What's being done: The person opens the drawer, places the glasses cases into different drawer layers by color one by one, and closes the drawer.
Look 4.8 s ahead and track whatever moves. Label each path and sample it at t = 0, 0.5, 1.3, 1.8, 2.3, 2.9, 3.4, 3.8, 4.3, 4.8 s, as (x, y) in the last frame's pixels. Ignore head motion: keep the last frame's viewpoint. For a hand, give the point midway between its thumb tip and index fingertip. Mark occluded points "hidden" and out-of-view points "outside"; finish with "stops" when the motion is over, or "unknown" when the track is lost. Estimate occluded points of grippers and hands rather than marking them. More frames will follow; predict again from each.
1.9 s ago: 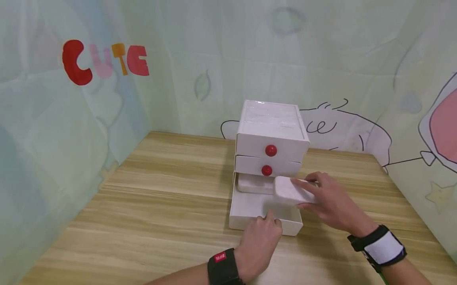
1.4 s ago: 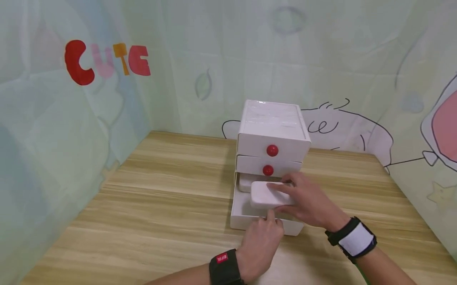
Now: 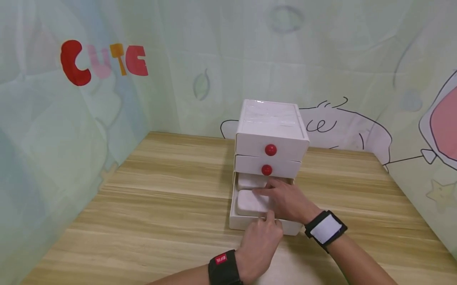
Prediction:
pale pink glasses case: (264, 203) (265, 202) (265, 202) (266, 200) (266, 198) (265, 194) (266, 192) (265, 190) (265, 189) (265, 186)
white drawer with red knob: (266, 217) (266, 217) (266, 217) (267, 216) (267, 212) (265, 209) (266, 206) (265, 204) (265, 202) (264, 199)
left hand: (262, 227) (262, 226) (261, 227) (261, 225) (261, 222) (259, 219) (258, 216) (257, 213) (257, 211) (257, 207)
right hand: (252, 199) (258, 187) (288, 135) stops

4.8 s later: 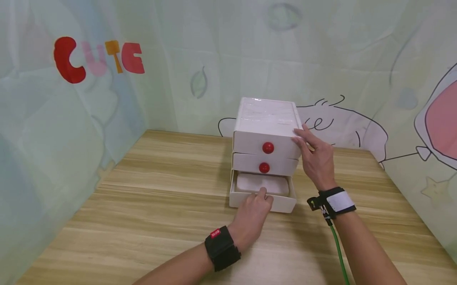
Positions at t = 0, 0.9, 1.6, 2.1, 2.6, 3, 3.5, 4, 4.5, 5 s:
white drawer with red knob: (262, 197) (261, 192) (262, 188) (261, 185) (260, 184) stops
left hand: (254, 205) (256, 197) (255, 191) (254, 188) (254, 189) (254, 187) (253, 185) (252, 185) (252, 185) (252, 167)

